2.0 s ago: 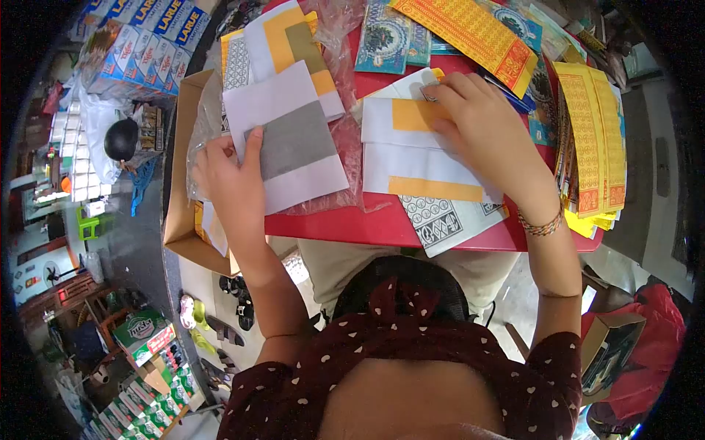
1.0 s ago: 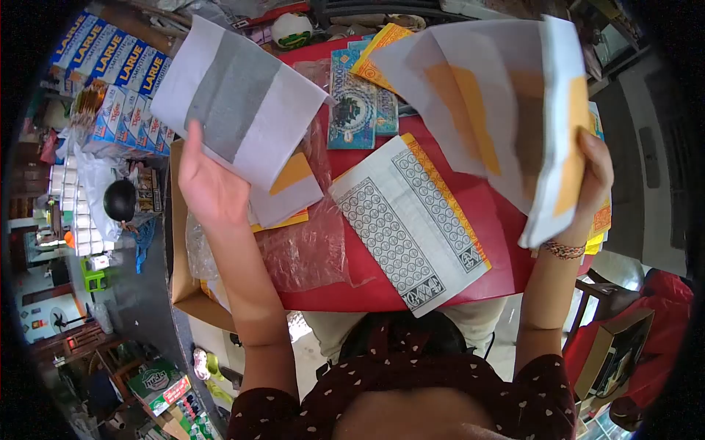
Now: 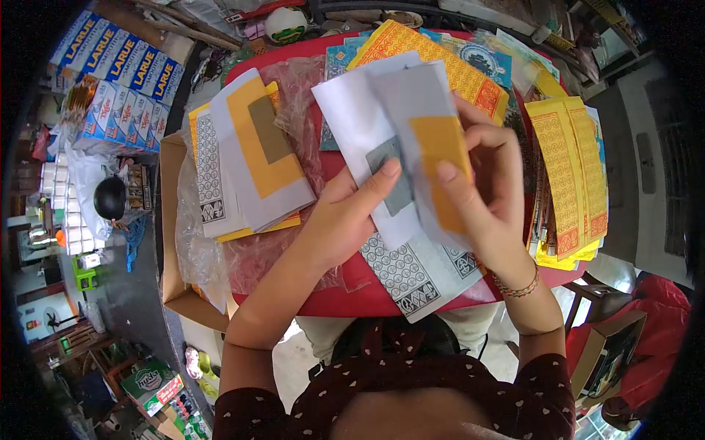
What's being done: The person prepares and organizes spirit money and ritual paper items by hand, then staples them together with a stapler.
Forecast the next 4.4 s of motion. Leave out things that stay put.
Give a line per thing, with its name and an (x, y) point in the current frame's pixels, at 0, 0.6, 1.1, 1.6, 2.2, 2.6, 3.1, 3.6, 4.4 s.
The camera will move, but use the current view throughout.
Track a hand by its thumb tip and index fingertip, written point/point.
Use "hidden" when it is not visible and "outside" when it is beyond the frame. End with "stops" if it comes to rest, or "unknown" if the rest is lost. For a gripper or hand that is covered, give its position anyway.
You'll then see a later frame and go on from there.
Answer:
white joss papers with orange and gold patch: (435, 154) (434, 176) (399, 174) (405, 152) (412, 159) (413, 158) (419, 230) (395, 227) (396, 230)
left hand: (388, 158)/(407, 140) (405, 181)/(402, 144) (377, 160)/(339, 124) (369, 144)/(382, 125) (367, 138)/(380, 120) (366, 141)/(381, 122) (373, 226)/(357, 199) (355, 242)/(318, 195) (347, 236)/(323, 200)
right hand: (446, 169)/(460, 143) (428, 177)/(431, 124) (415, 181)/(417, 128) (443, 150)/(484, 88) (472, 135)/(468, 124) (488, 126)/(480, 117) (455, 169)/(449, 157) (420, 177)/(421, 158) (422, 183)/(422, 166)

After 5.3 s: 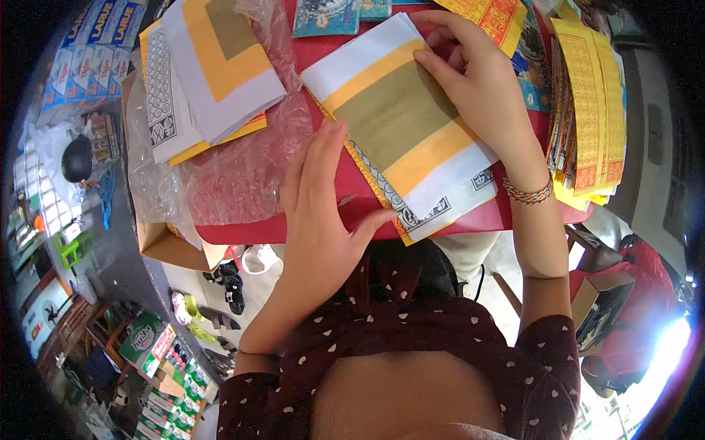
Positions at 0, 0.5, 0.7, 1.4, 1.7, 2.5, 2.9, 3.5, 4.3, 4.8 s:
yellow ritual sheet with red print: (479, 13) (479, 13) (479, 13) outside outside outside (221, 55) (214, 59) stops
blue spirit money notes: hidden hidden hidden hidden hidden outside outside outside (395, 4) (390, 7)
left hand: (387, 209)/(341, 127) (377, 212)/(333, 131) (377, 210)/(331, 133) (354, 77)/(336, 2) outside (110, 28)/(129, 6) (157, 20)/(124, 20) outside (397, 35)/(405, 24) (353, 3)/(373, 8)
right hand: (419, 58)/(418, 23) (432, 59)/(431, 38) (430, 57)/(428, 39) (450, 35)/(455, 13) (443, 37)/outside (426, 50)/outside outside outside (444, 17)/(443, 19) (442, 10)/(452, 4)

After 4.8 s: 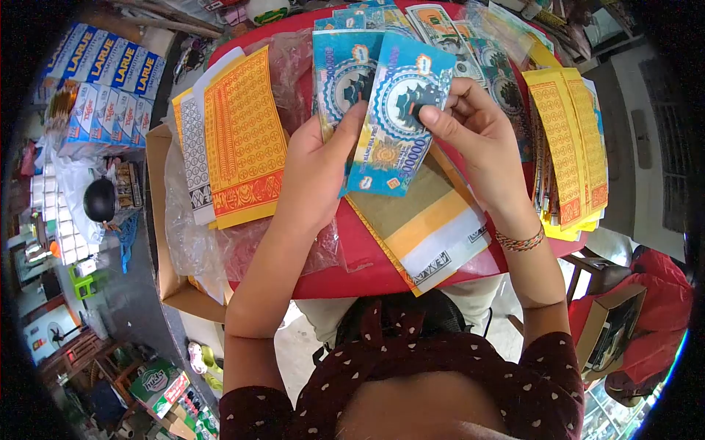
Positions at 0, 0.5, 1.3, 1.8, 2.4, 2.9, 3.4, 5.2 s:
blue spirit money notes: (386, 110) (394, 115) (229, 94) (226, 116) stops
imitation hundred-dollar notes: (443, 38) (443, 38) (444, 43) (446, 46) (319, 60) (312, 72) (330, 85) (401, 112)
left hand: (358, 104)/(374, 102) (364, 105)/(379, 103) (227, 100)/(183, 88) (327, 95)/(312, 62) (321, 85)/(355, 70) (298, 84)/(330, 63) (318, 87)/(339, 75) unknown
right hand: (424, 106)/(432, 97) (414, 106)/(426, 101) (452, 83)/(452, 62) (457, 82)/(453, 62) (417, 141)/(379, 108) (459, 82)/(456, 64) (464, 82)/(463, 63) (429, 106)/(430, 87)

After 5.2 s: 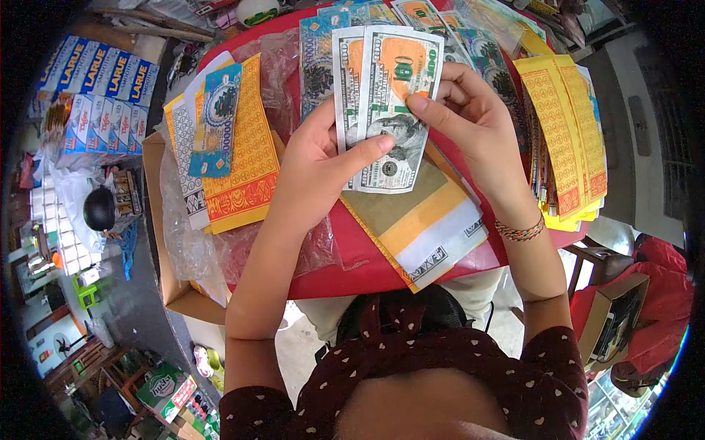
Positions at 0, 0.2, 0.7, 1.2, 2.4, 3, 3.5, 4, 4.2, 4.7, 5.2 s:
imitation hundred-dollar notes: (386, 108) (385, 108) (394, 114) (410, 87) (389, 128) (389, 129) (377, 122) (377, 123) (382, 130) (379, 126) (387, 142)
right hand: (415, 100)/(416, 80) (415, 100)/(417, 77) (416, 100)/(412, 76) (442, 82)/(439, 54) (404, 123)/(396, 84) (407, 120)/(399, 83) (436, 90)/(425, 56) (393, 122)/(410, 72) (441, 80)/(448, 51) (400, 108)/(392, 108) (402, 125)/(398, 123)

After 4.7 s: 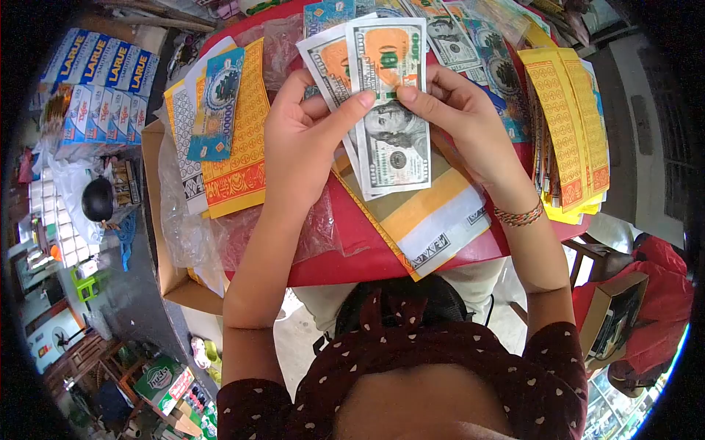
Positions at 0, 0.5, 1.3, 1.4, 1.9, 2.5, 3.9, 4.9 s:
white joss papers with orange and gold patch: (405, 202) (405, 202) (405, 202) (405, 202) (405, 202) (405, 202) (399, 208) (394, 228)
black-and-white patterned paper with yellow backing: (443, 242) (443, 242) (443, 242) (443, 242) (443, 242) (443, 242) (445, 246) (422, 281)
imitation hundred-dollar notes: (383, 108) (391, 124) (395, 154) (394, 162) (398, 159) (401, 162) (412, 163) (426, 196)
blue stapler: hidden hidden (468, 91) (468, 91) (468, 91) (468, 91) hidden (435, 84)
left hand: (365, 93)/(344, 69) (356, 85)/(336, 67) (346, 112)/(345, 103) (348, 117)/(348, 107) (358, 117)/(353, 96) (362, 131)/(333, 111) (375, 131)/(348, 123) (398, 154)/(385, 134)
right hand: (406, 90)/(397, 90) (407, 108)/(403, 107) (401, 142)/(398, 122) (402, 149)/(402, 125) (409, 143)/(407, 105) (405, 142)/(404, 106) (427, 116)/(424, 86) (457, 96)/(433, 64)

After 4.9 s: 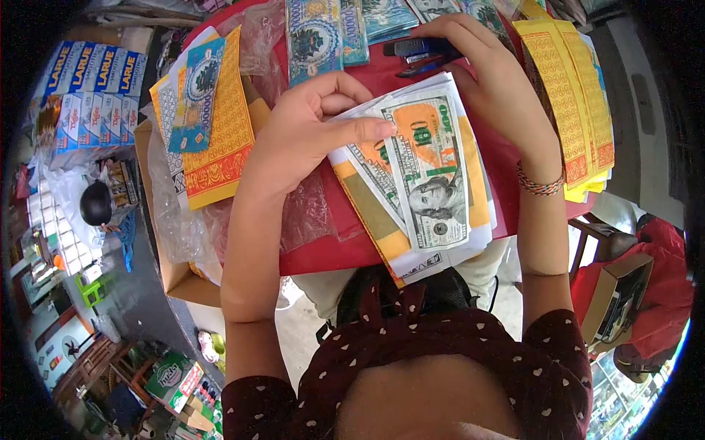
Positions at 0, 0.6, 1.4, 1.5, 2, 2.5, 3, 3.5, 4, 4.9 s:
white joss papers with orange and gold patch: (383, 209) (369, 234) (378, 242) (387, 233) (378, 225) (371, 218) (375, 214) (378, 217) stops
black-and-white patterned paper with yellow backing: (421, 265) (397, 259) (371, 252) (379, 253) (379, 246) (370, 239) (370, 239) (372, 244) stops
imitation hundred-dollar notes: (421, 174) (419, 203) (428, 211) (429, 201) (413, 197) (409, 190) (413, 189) (418, 189) (423, 189) (425, 182)
blue stapler: (424, 55) (388, 87) (401, 84) (405, 83) (448, 86) (426, 93) (418, 90) (403, 99) (405, 98) (464, 35)
left hand: (387, 130)/(373, 110) (397, 152)/(391, 111) (403, 158)/(407, 123) (405, 154)/(405, 121) (398, 151)/(380, 107) (397, 137)/(380, 87) (397, 136)/(374, 86) (392, 134)/(373, 86) (409, 157)/(377, 93) (399, 141)/(392, 120)
right hand: (449, 67)/(421, 34) (413, 84)/(384, 56) (425, 76)/(403, 45) (433, 44)/(408, 25) (454, 59)/(422, 45) (433, 93)/(403, 60) (408, 86)/(401, 65) (390, 98)/(387, 82) (392, 82)/(388, 79) (453, 35)/(457, 15)

